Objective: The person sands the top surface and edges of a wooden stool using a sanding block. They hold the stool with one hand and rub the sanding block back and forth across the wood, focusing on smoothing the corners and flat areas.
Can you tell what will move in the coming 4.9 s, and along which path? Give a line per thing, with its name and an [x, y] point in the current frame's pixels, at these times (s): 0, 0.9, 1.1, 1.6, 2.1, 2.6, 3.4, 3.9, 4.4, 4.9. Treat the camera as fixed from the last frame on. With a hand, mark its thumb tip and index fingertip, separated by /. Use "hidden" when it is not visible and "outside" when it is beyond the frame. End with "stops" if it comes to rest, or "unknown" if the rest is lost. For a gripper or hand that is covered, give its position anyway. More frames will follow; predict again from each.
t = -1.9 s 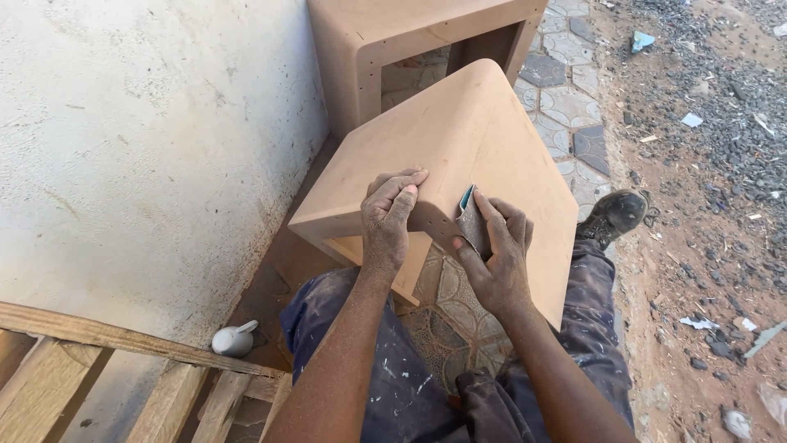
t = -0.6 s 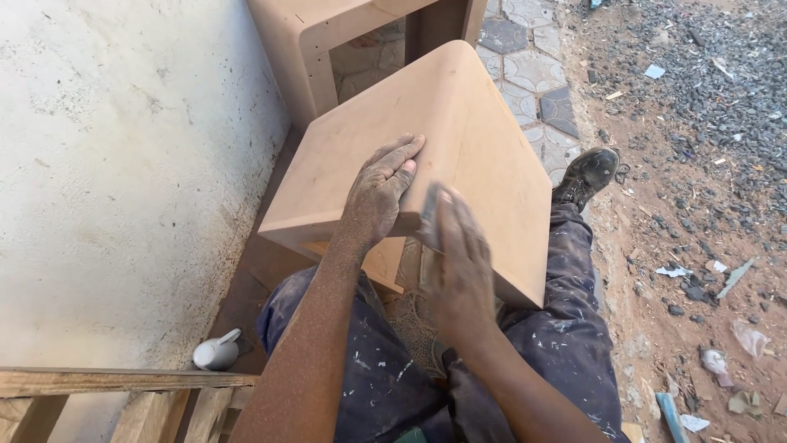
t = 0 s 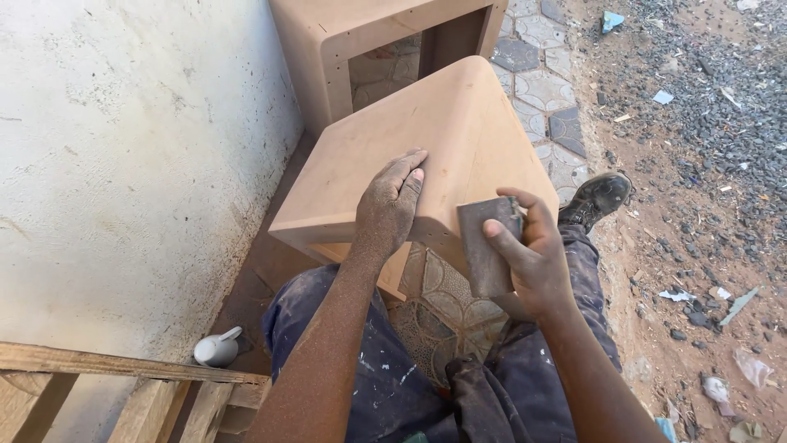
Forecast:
folded grey sandpaper with teal backing: [489, 244] [470, 221] [480, 173] [519, 223] [492, 228] [485, 234] [487, 220] [489, 212] [498, 253] [511, 249]
tan wooden stool with rounded corners: [423, 176] [419, 169] [416, 168] [419, 174] [422, 173] [424, 172] [428, 171] [427, 171] [432, 171] [439, 173]
left hand: [416, 171]/[427, 151] [430, 167]/[430, 148] [431, 164]/[431, 146] [456, 186]/[440, 153] [454, 167]/[442, 149] stops
right hand: [481, 228]/[497, 189] [458, 206]/[460, 173] [472, 154]/[481, 127] [507, 214]/[540, 169] [480, 235]/[482, 207] [465, 262]/[474, 215] [463, 248]/[470, 204] [467, 238]/[471, 196] [484, 279]/[489, 234] [496, 256]/[522, 223]

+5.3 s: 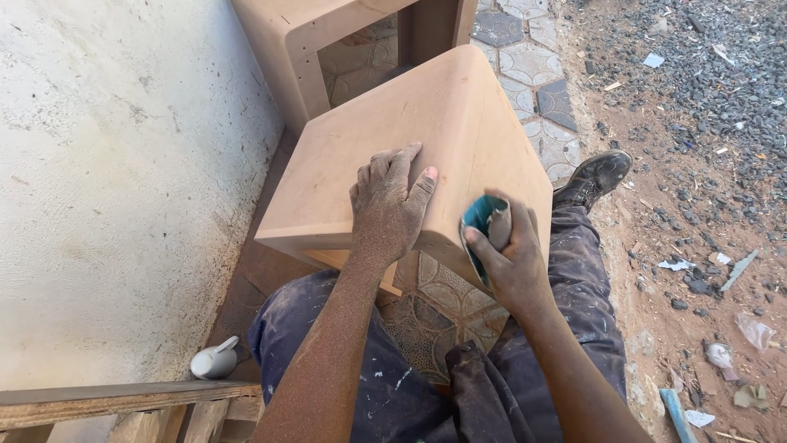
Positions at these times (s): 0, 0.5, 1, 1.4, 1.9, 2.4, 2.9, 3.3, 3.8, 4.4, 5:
folded grey sandpaper with teal backing: [487, 233] [513, 255] [462, 201] [522, 254] [452, 190] [479, 244] [495, 268] [448, 206] [408, 207] [397, 208] [438, 205]
left hand: [431, 167]/[420, 146] [433, 168]/[418, 146] [432, 170]/[417, 147] [438, 170]/[420, 142] [422, 162]/[416, 143] [422, 163]/[417, 141] [443, 170]/[433, 142] [390, 146]/[425, 137] [334, 149]/[422, 135] [323, 144]/[422, 137] [335, 144]/[429, 140]
right hand: [460, 234]/[487, 190] [485, 259]/[511, 226] [431, 211]/[465, 172] [502, 254]/[521, 234] [430, 198]/[453, 162] [443, 259]/[491, 214] [465, 278]/[508, 240] [418, 223]/[458, 176] [413, 232]/[420, 181] [414, 230]/[416, 190] [420, 225]/[446, 178]

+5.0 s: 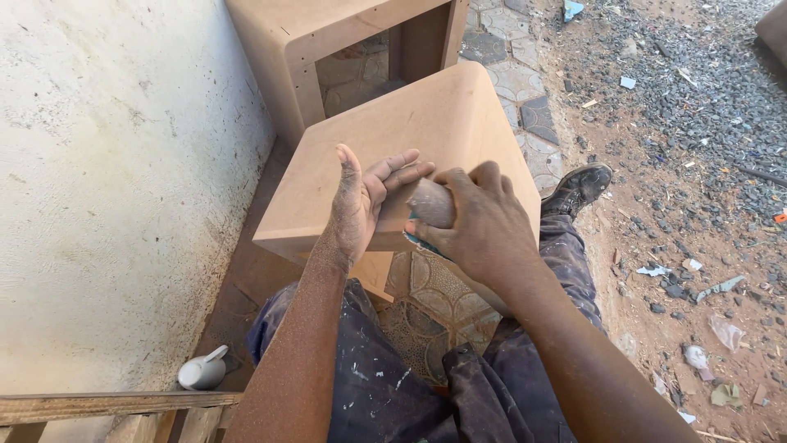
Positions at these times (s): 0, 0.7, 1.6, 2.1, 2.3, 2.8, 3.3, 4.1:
folded grey sandpaper with teal backing: [430, 212] [449, 217] [407, 227] [422, 246] [462, 273] [394, 233] [376, 237] [468, 221]
left hand: [331, 151]/[421, 149] [335, 156]/[417, 155] [333, 154]/[420, 151] [329, 165]/[409, 161] [385, 176]/[415, 167] [302, 170]/[407, 157] [319, 166]/[397, 165] [411, 195]/[418, 178]
right hand: [413, 231]/[438, 186] [428, 227]/[450, 190] [410, 252]/[411, 202] [417, 259]/[430, 207] [439, 276]/[476, 228] [411, 254]/[412, 214] [407, 249]/[405, 218] [448, 219]/[469, 212]

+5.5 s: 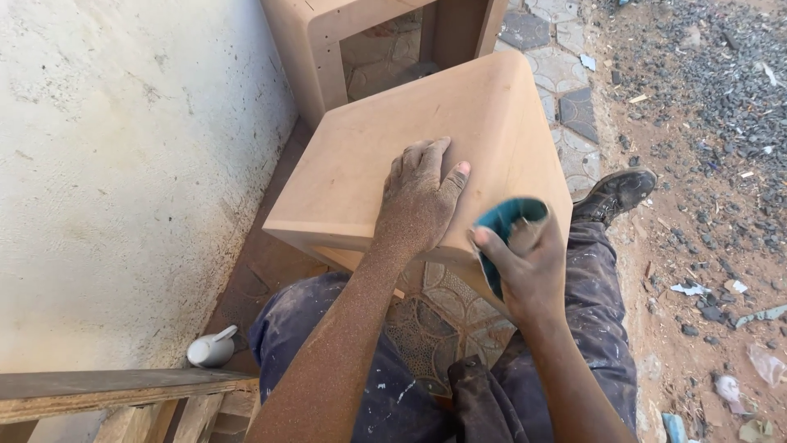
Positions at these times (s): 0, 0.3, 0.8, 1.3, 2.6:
folded grey sandpaper with teal backing: [509, 239] [516, 245] [461, 220] [543, 284] [495, 209]
tan wooden stool with rounded corners: [432, 172] [444, 168] [449, 174] [452, 170] [442, 180]
left hand: [461, 165]/[447, 144] [470, 165]/[447, 141] [463, 162]/[445, 141] [472, 170]/[451, 140] [457, 203]/[441, 167]
right hand: [458, 232]/[496, 226] [478, 236]/[508, 232] [429, 225]/[473, 192] [523, 281]/[548, 284] [477, 205]/[502, 181]

